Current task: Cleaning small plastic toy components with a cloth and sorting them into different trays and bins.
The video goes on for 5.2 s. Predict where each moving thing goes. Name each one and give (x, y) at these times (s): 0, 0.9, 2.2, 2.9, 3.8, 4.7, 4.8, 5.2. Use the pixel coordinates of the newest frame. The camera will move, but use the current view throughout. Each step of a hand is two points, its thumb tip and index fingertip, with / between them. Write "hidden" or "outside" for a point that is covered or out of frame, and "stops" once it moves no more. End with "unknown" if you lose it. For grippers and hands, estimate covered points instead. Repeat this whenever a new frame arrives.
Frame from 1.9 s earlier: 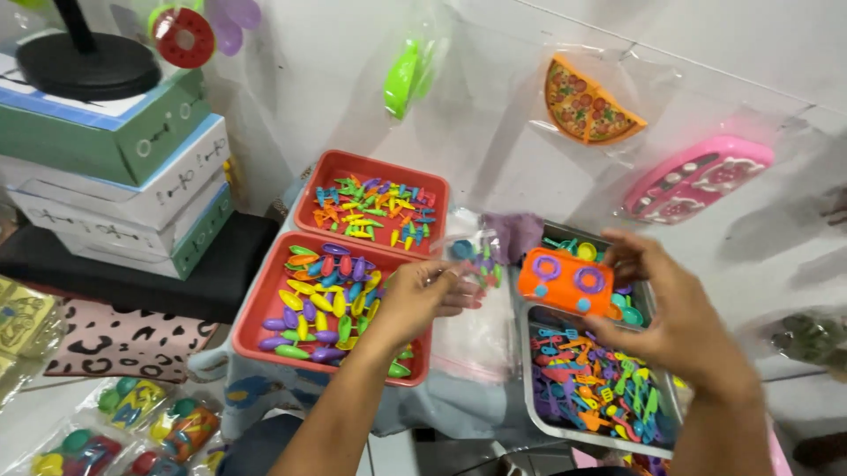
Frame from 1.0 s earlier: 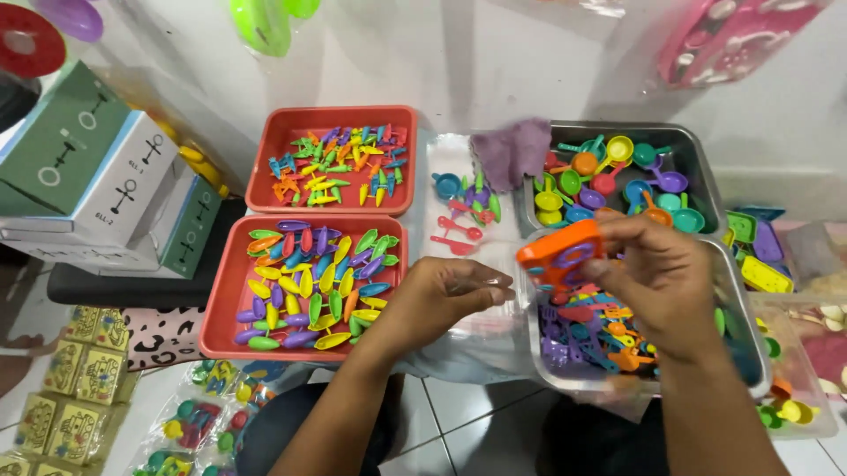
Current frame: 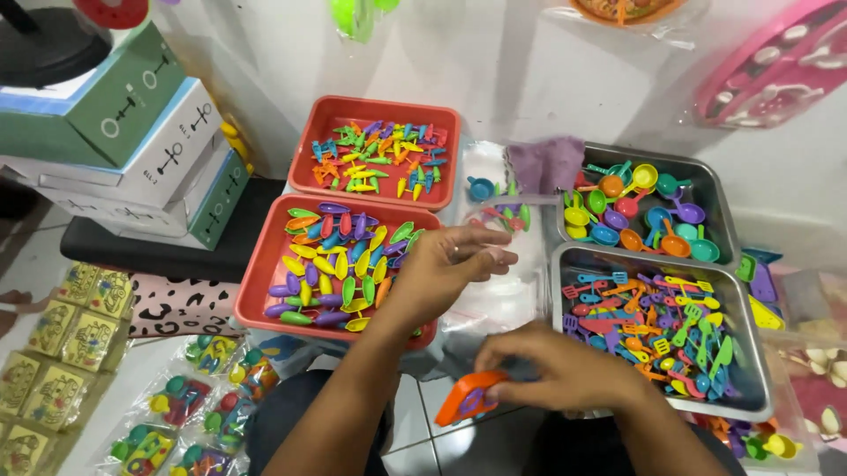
orange toy stove: (471, 397) (660, 256) (573, 267) (578, 273) (545, 287) (544, 294) (543, 292) (545, 280)
clear plastic bag: (500, 251) (523, 308) (511, 366) (526, 346) (528, 334) (535, 341) stops
left hand: (494, 261)/(506, 244) (531, 304)/(539, 298) (541, 316)/(549, 294) (542, 319)/(549, 296) (549, 304)/(551, 296) (548, 296)/(551, 281) (545, 291)/(552, 272) (544, 293)/(549, 247)
right hand: (497, 393)/(489, 380) (677, 276)/(699, 246) (594, 266)/(602, 249) (590, 267)/(598, 242) (573, 276)/(570, 267) (542, 308)/(556, 269) (547, 303)/(565, 264) (566, 290)/(574, 261)

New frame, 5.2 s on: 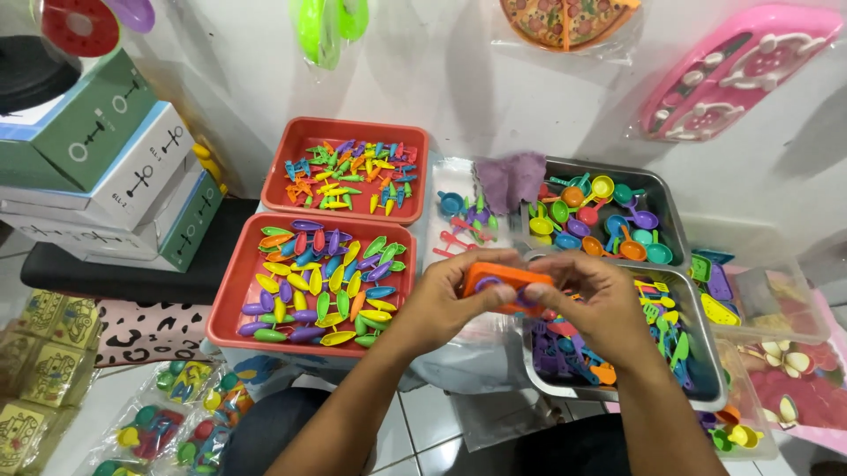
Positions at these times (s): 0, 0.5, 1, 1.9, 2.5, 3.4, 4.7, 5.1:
orange toy stove: (508, 287) (536, 276) (517, 293) (512, 296) (504, 300) (500, 294) (484, 305) (480, 318)
clear plastic bag: (503, 346) (503, 327) (500, 322) (502, 322) (497, 309) (493, 294) (484, 304) (485, 296)
left hand: (507, 298)/(510, 256) (509, 331)/(515, 285) (511, 315)/(521, 289) (504, 290)/(519, 270) (496, 280)/(514, 272) (499, 283)/(512, 272) (493, 269)/(504, 259) (493, 268)/(504, 257)
right hand: (529, 295)/(535, 268) (564, 282)/(571, 254) (554, 286)/(555, 278) (549, 283)/(551, 272) (529, 295)/(531, 287) (512, 326)/(508, 287) (502, 309)/(509, 290) (502, 315)/(504, 290)

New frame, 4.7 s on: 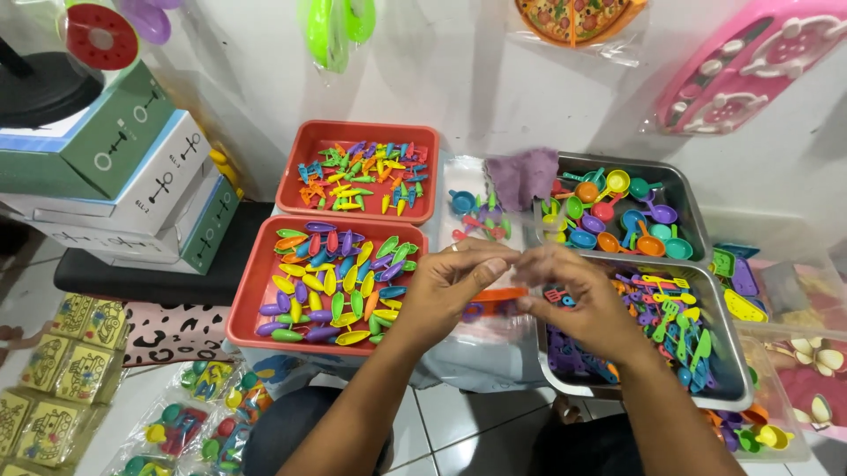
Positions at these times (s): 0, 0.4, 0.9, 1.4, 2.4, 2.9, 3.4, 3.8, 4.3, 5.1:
orange toy stove: (495, 303) (492, 316) (497, 312) (487, 316) (480, 343) (477, 360) (477, 368) (473, 371) (462, 379) (482, 368)
clear plastic bag: (495, 301) (496, 293) (496, 298) (490, 296) (486, 282) (489, 284) (483, 290) (471, 288) (465, 293) (512, 310)
red toy utensil set: (468, 233) (468, 233) (468, 233) (468, 233) (468, 233) (468, 233) (468, 233) (456, 249) (553, 211) (535, 231)
left hand: (503, 266)/(515, 256) (503, 265)/(515, 254) (507, 265)/(518, 255) (501, 261)/(512, 253) (492, 255)/(507, 243) (481, 256)/(487, 238) (467, 256)/(475, 242) (457, 254)/(464, 239) (466, 261)/(476, 248) (525, 305)/(530, 285)
right hand: (513, 307)/(521, 287) (514, 312)/(516, 288) (517, 317)/(522, 293) (522, 324)/(522, 287) (503, 364)/(487, 338) (517, 291)/(509, 281) (508, 228)/(506, 215) (473, 230)/(478, 219) (625, 209)/(627, 176) (595, 254)/(608, 230)

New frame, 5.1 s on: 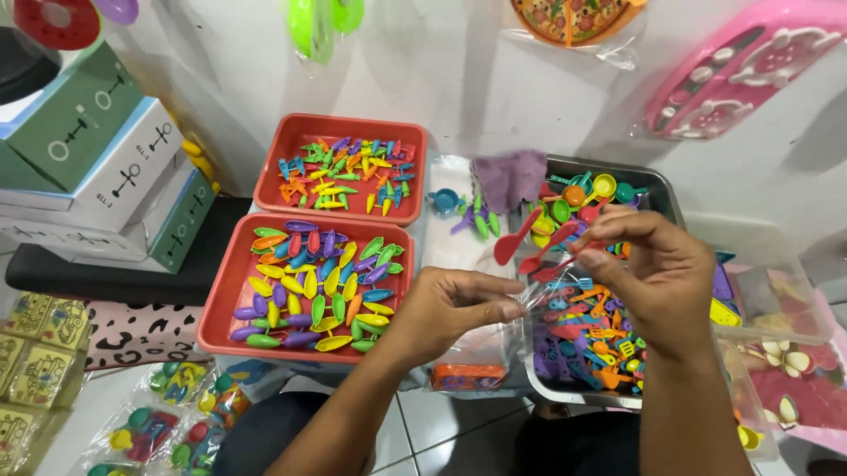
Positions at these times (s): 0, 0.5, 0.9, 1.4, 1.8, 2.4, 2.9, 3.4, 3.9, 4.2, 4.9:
orange toy stove: (467, 378) (464, 380) (465, 382) (469, 379) (475, 379) (475, 372) (475, 369) (472, 365) (478, 366) (494, 346) (515, 349)
clear plastic bag: (500, 317) (484, 323) (485, 321) (489, 317) (491, 318) (499, 319) (514, 309) (506, 303) (516, 296) (545, 277) (569, 259)
red toy utensil set: (540, 249) (505, 269) (499, 275) (500, 279) (491, 282) (498, 294) (520, 289) (506, 284) (516, 280) (539, 271) (583, 265)
left hand: (513, 313)/(518, 291) (506, 305)/(510, 300) (503, 302)/(508, 289) (507, 301)/(511, 289) (503, 296)/(511, 283) (517, 312)/(523, 303) (521, 298)/(530, 288) (519, 302)/(526, 291) (517, 307)/(523, 272) (518, 326)/(534, 311) (517, 335)/(539, 321)
right hand: (586, 262)/(601, 238) (556, 271)/(564, 249) (546, 283)/(547, 256) (543, 282)/(539, 258) (536, 296)/(535, 264) (527, 291)/(530, 277) (560, 290)/(593, 241) (565, 282)/(570, 267) (543, 273)/(546, 262) (561, 266)/(567, 249) (579, 255)/(581, 248)

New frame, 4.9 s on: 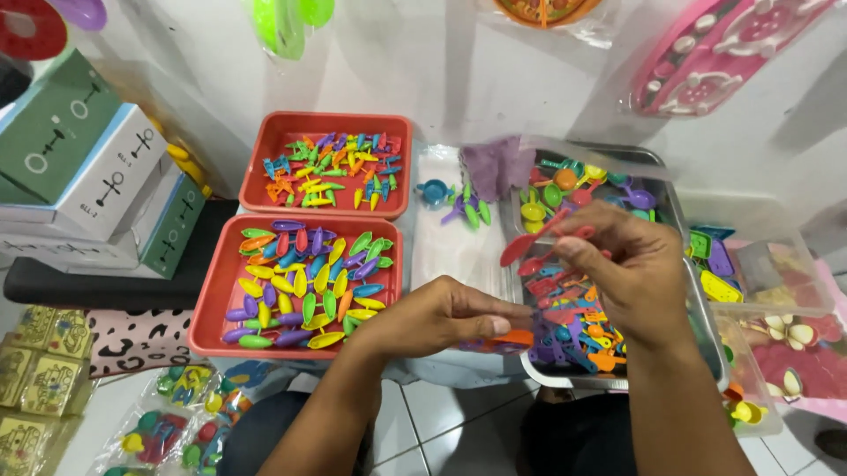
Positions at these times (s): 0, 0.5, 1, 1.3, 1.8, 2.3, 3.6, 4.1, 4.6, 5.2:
orange toy stove: (500, 341) (494, 355) (493, 353) (484, 339) (496, 329) (495, 311) (489, 308) (495, 299) (491, 282) (481, 276)
clear plastic bag: (549, 249) (530, 246) (527, 252) (518, 226) (525, 208) (526, 233) (526, 261) (536, 252) (530, 236) (502, 238)
red toy utensil set: (541, 257) (516, 256) (530, 281) (514, 272) (509, 272) (513, 258) (508, 269) (520, 264) (499, 254) (480, 249)
left hand: (501, 327)/(524, 312) (499, 320)/(521, 320) (504, 327)/(517, 329) (491, 317)/(498, 320) (488, 334)/(497, 309) (490, 341)/(502, 316) (482, 340)/(493, 310) (486, 330)/(496, 300) (481, 316)/(488, 288) (479, 301)/(483, 274)
right hand: (559, 243)/(561, 237) (538, 243)/(528, 219) (573, 241)/(546, 186) (533, 247)/(526, 230) (532, 257)/(533, 240) (525, 253)/(531, 239) (519, 255)/(516, 241) (533, 227)/(529, 212) (526, 235)/(523, 222) (518, 251)/(518, 239)

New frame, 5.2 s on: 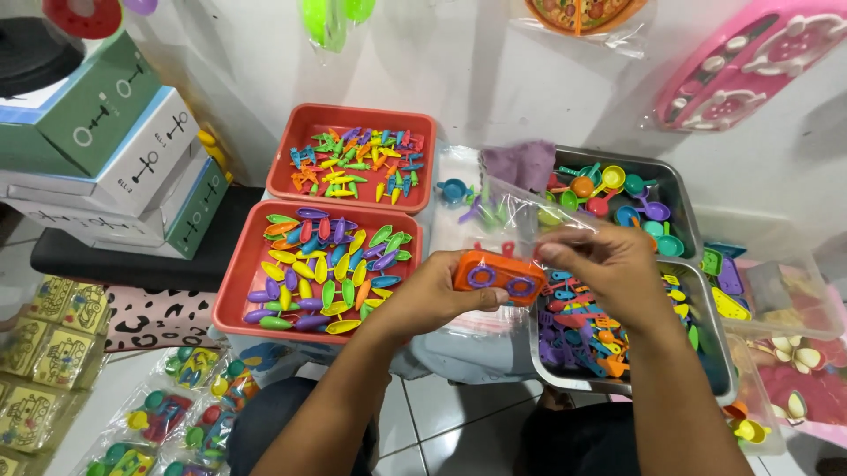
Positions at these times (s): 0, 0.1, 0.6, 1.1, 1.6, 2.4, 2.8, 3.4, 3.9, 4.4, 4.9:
orange toy stove: (499, 278) (497, 277) (505, 264) (462, 331) (457, 326) (443, 326) (450, 332) (471, 339) (496, 348) (453, 365) (457, 363)
clear plastic bag: (523, 241) (510, 248) (514, 246) (464, 250) (451, 247) (446, 252) (466, 255) (460, 253) (535, 299) (480, 285) (480, 305)
red toy utensil set: (499, 251) (497, 253) (510, 243) (467, 307) (457, 303) (442, 303) (455, 310) hidden hidden (461, 346) (466, 347)
green toy vegetable pair: (494, 216) (494, 216) (494, 216) (494, 216) (490, 217) (501, 213) (496, 255) (498, 239) (641, 323) (578, 224) (539, 232)
left hand: (496, 302)/(501, 276) (495, 302)/(500, 274) (500, 297)/(493, 232) (450, 226)/(459, 192) (436, 209)/(442, 182) (430, 213)/(440, 188) (460, 237)/(480, 219) (477, 241)/(471, 217) (522, 308)/(537, 289) (489, 261)/(498, 250) (504, 277)/(510, 261)
right hand: (538, 255)/(539, 243) (532, 263)/(535, 250) (520, 276)/(519, 241) (480, 334)/(471, 275) (498, 214)/(496, 198) (521, 219)/(517, 201) (534, 271)/(522, 252) (498, 270)/(505, 247) (627, 340)/(613, 317) (599, 240)/(592, 215) (562, 251)/(561, 220)

